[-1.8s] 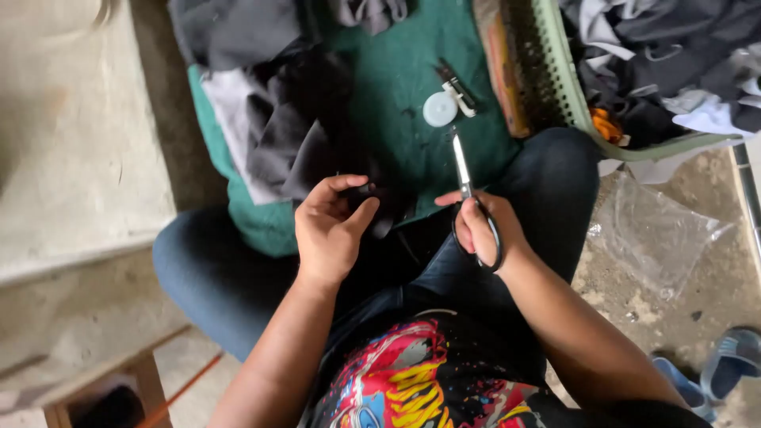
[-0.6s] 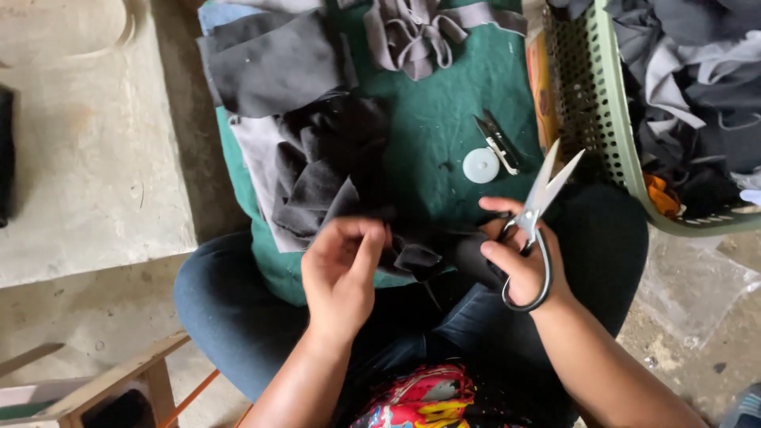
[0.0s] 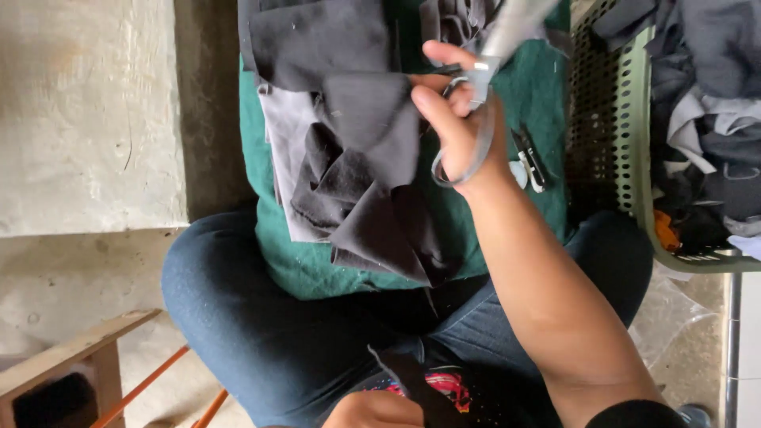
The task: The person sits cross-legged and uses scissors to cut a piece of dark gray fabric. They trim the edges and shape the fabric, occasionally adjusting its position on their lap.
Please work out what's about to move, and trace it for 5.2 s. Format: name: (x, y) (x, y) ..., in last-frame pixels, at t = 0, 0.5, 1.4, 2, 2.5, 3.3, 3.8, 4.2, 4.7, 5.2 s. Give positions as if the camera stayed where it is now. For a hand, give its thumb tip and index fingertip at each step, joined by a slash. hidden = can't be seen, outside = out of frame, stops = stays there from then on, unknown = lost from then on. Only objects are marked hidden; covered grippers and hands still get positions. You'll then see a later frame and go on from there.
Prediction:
black-handled scissors: (480, 81) (451, 277) (492, 208) (478, 218) (478, 223) (553, 208) (502, 268) (508, 239) (479, 221) (472, 222)
dark gray fabric strip: (407, 374) (412, 298) (419, 214) (396, 196) (390, 202) (445, 221) (412, 261) (418, 258) (413, 248) (410, 249)
dark gray fabric offcut: (371, 117) (324, 111) stops
left hand: (434, 397)/(461, 407) (405, 302)/(378, 303) (414, 200)/(403, 161) (342, 157)/(324, 123) (336, 197)/(331, 165) (385, 235)/(460, 248) (397, 228)/(417, 201) (398, 225)/(421, 212) (402, 227)/(420, 222) (397, 224)/(406, 210)
right hand: (420, 95)/(430, 51) (438, 341)/(407, 279) (436, 257)/(457, 175) (445, 261)/(442, 201) (448, 263)/(444, 210) (465, 235)/(500, 166) (448, 292)/(462, 242) (445, 257)/(469, 203) (432, 241)/(451, 198) (428, 240)/(444, 199)

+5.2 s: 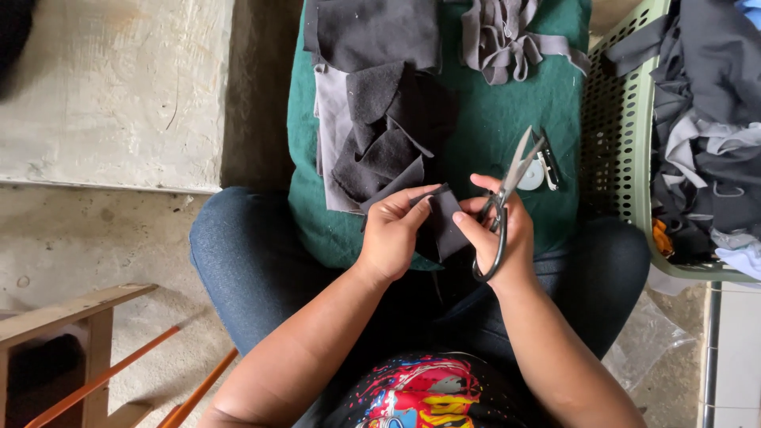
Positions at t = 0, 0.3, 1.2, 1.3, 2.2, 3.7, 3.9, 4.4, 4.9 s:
black-handled scissors: (499, 201) (497, 199) (505, 203) (502, 206) (533, 205) (537, 187) (538, 165) (540, 142) (507, 192)
dark gray fabric strip: (440, 222) (443, 223) (436, 211) (435, 210) (456, 211) (491, 236) (489, 230) (479, 226) (457, 180)
left hand: (431, 198)/(440, 186) (426, 197)/(442, 186) (425, 189)/(428, 179) (420, 189)/(424, 180) (429, 198)/(417, 178) (475, 239)/(483, 209) (474, 242)/(472, 215) (478, 219)/(493, 208) (452, 206)/(451, 174)
right hand: (458, 215)/(475, 179) (458, 209)/(477, 179) (449, 227)/(484, 183) (454, 239)/(474, 187) (483, 215)/(512, 178) (497, 212)/(501, 173) (493, 199)/(503, 151) (498, 166)/(511, 123) (462, 219)/(487, 169)

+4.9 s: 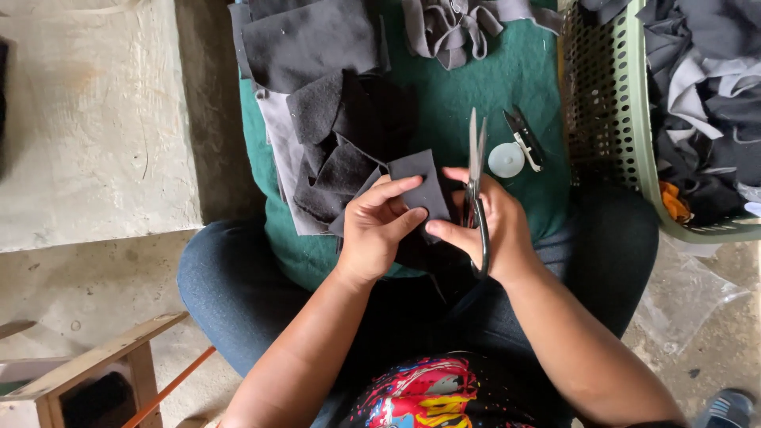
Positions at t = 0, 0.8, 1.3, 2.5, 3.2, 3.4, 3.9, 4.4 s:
black-handled scissors: (473, 193) (486, 213) (496, 210) (482, 208) (473, 209) (474, 208) (474, 205) (481, 205)
dark gray fabric strip: (420, 188) (411, 203) (411, 197) stops
left hand: (420, 214)/(414, 182) (413, 214)/(412, 194) (424, 238)/(414, 180) (414, 229)/(409, 174) (414, 226)/(406, 179) (404, 218)/(398, 177) (409, 210)/(409, 184) (401, 203)/(344, 147)
right hand: (429, 229)/(450, 170) (439, 231)/(460, 186) (445, 227)/(471, 180) (438, 231)/(458, 184) (431, 240)/(449, 185) (431, 238)/(450, 185) (439, 239)/(457, 188) (435, 234)/(461, 178)

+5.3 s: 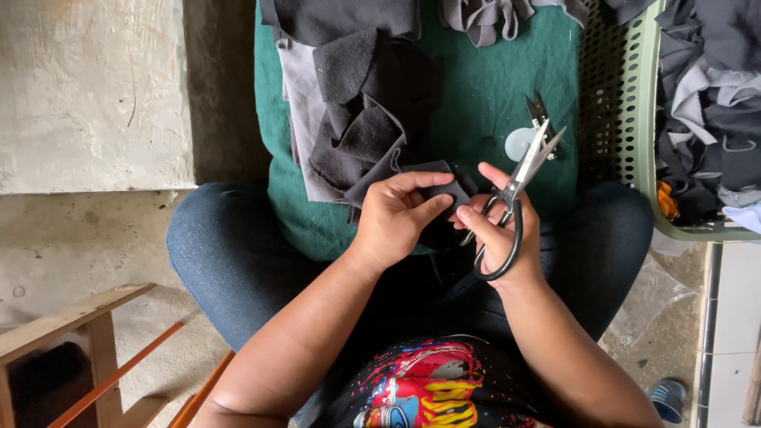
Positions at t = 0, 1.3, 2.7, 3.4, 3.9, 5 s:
black-handled scissors: (510, 195) (482, 253) (466, 244) stops
dark gray fabric strip: (438, 190) (427, 175) stops
left hand: (448, 199)/(447, 179) (441, 202)/(435, 156) (445, 198)/(437, 163) stops
right hand: (458, 211)/(487, 166) (469, 284)/(456, 237) (448, 280)/(448, 238) (446, 278)/(447, 239) (445, 276)/(445, 241) (443, 271)/(451, 243)

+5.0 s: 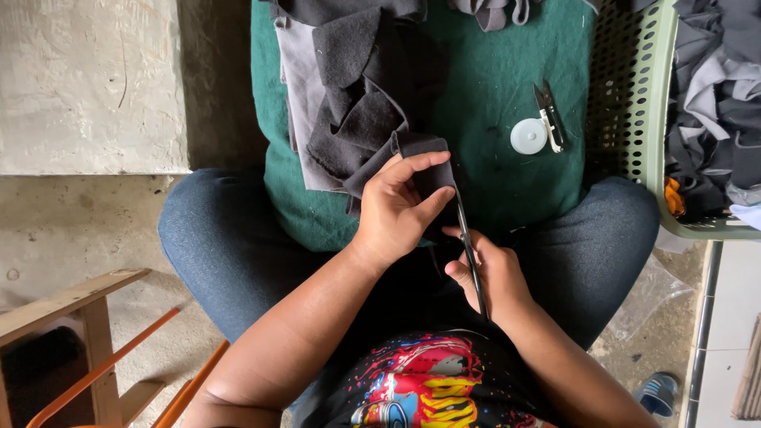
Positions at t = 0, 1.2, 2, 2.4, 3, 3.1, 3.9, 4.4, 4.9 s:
left hand: (449, 188)/(442, 155) (450, 188)/(442, 151) (465, 197)/(456, 158) (458, 196)/(450, 157) (457, 194)/(449, 154) (454, 194)/(447, 155) (454, 196)/(446, 157) stops
right hand: (444, 264)/(453, 235) (443, 261)/(452, 237) (446, 262)/(446, 229) (448, 255)/(450, 228) (443, 251)/(450, 229) (444, 251)/(450, 230) (442, 245)/(449, 229) (444, 248)/(452, 229) (460, 270)/(445, 244)

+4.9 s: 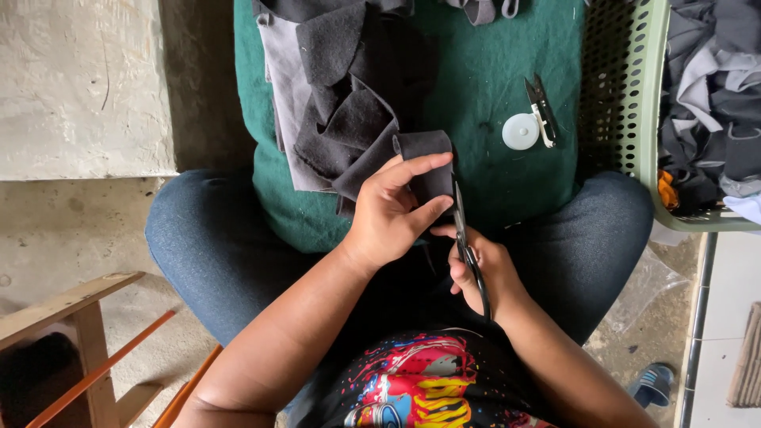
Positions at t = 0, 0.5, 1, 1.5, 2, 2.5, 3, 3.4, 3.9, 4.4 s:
black-handled scissors: (463, 241) (463, 234) (463, 231) (463, 230) (463, 229) (462, 228) (460, 239) (462, 232) (466, 230) (467, 223)
dark gray fabric strip: (428, 168) (437, 168) (434, 164) (435, 164) (434, 164) (435, 163) (424, 154) (430, 158) (440, 165) (443, 167)
left hand: (449, 198)/(444, 152) (457, 205)/(449, 145) (453, 209)/(436, 134) (451, 209)/(435, 137) (452, 208)/(436, 135) (452, 207)/(435, 135) (445, 195)/(425, 121) (454, 215)/(435, 129) (451, 212)/(441, 139) (452, 214)/(442, 143)
right hand: (452, 270)/(438, 243) (444, 254)/(442, 238) (441, 250)/(444, 238) (444, 243)/(448, 229) (442, 248)/(450, 227) (439, 243)/(450, 227) (456, 265)/(434, 242) (458, 260)/(441, 237) (453, 253)/(448, 251) (450, 237)/(444, 225)

